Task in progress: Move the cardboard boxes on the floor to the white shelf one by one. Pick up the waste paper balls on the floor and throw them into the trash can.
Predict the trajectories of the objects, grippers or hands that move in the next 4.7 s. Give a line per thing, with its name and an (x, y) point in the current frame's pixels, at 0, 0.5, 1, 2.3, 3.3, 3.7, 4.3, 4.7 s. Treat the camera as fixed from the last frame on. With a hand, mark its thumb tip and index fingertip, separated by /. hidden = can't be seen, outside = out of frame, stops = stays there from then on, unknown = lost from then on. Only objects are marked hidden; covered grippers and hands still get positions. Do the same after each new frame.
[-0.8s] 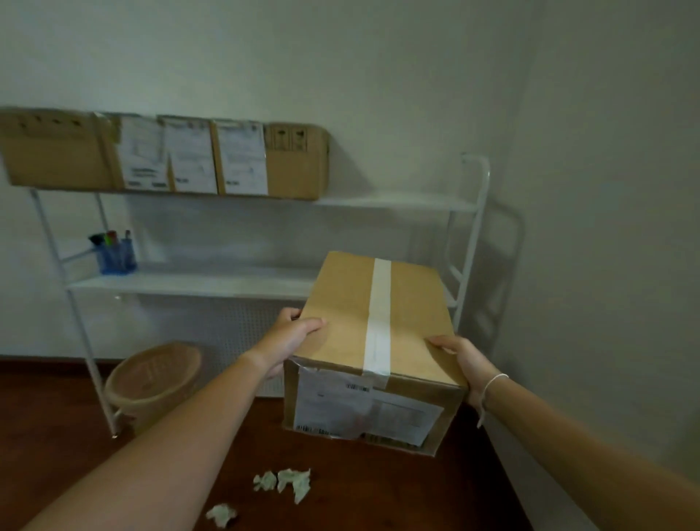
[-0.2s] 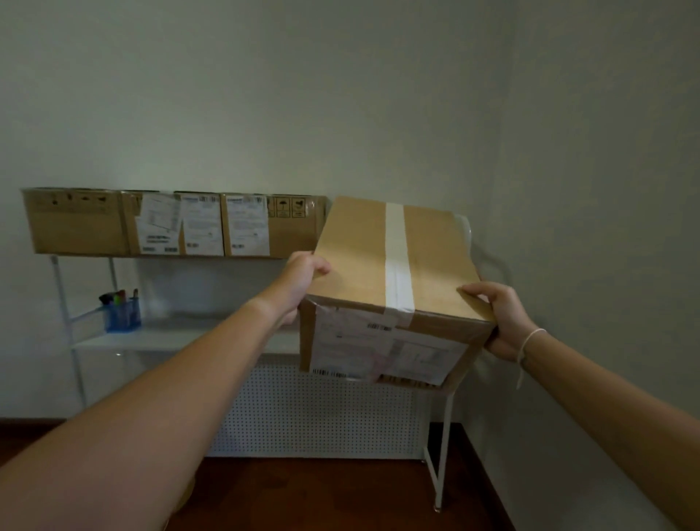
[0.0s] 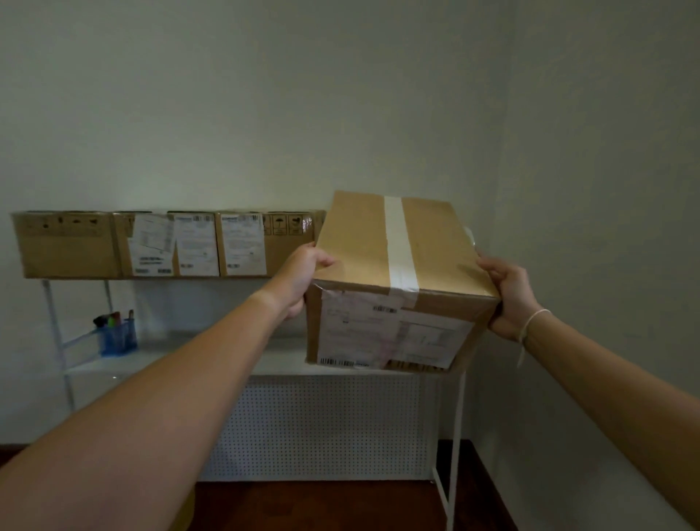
taped cardboard box: (398, 282) (385, 257) (365, 248) hidden hidden hidden hidden hidden
left hand: (332, 258)/(343, 253) (356, 215)/(343, 207) (341, 219)/(333, 210) (308, 436)/(309, 417) unknown
right hand: (475, 263)/(458, 249) (446, 199)/(434, 212) (417, 194)/(414, 211) (346, 449)/(358, 430) outside outside outside outside

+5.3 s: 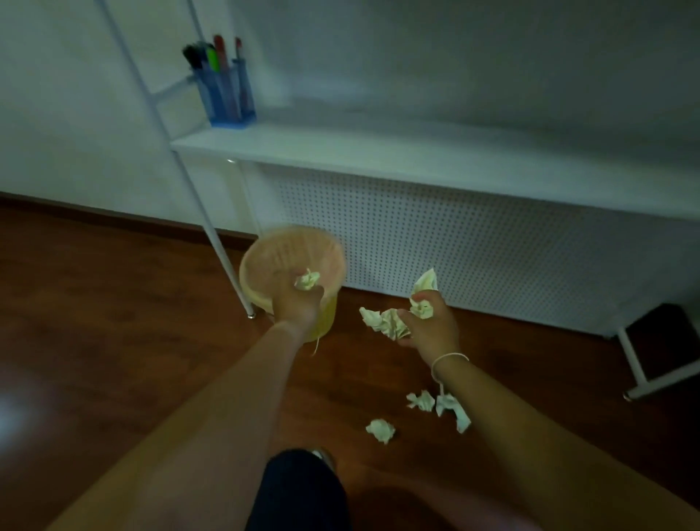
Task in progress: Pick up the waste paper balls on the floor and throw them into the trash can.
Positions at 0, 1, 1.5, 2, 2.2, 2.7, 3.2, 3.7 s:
crumpled white paper wads: (405, 310) (302, 293) (302, 293) hidden hidden hidden hidden hidden
crumpled white paper ball: (381, 430) (381, 430) (381, 430) (381, 430) (381, 430) (389, 423) (384, 379) (340, 264)
crumpled white paper wads: (440, 406) (440, 406) (440, 406) (440, 406) (440, 406) (433, 400) (419, 385) (373, 262)
left hand: (320, 286)/(309, 270) (270, 242)/(270, 247) unknown
right hand: (399, 310)/(406, 297) (321, 258)/(333, 262) (470, 378)/(481, 378) (443, 410)/(465, 397) (433, 404)/(460, 386) (423, 397)/(439, 389) (422, 381)/(427, 382) (374, 265)/(382, 262)

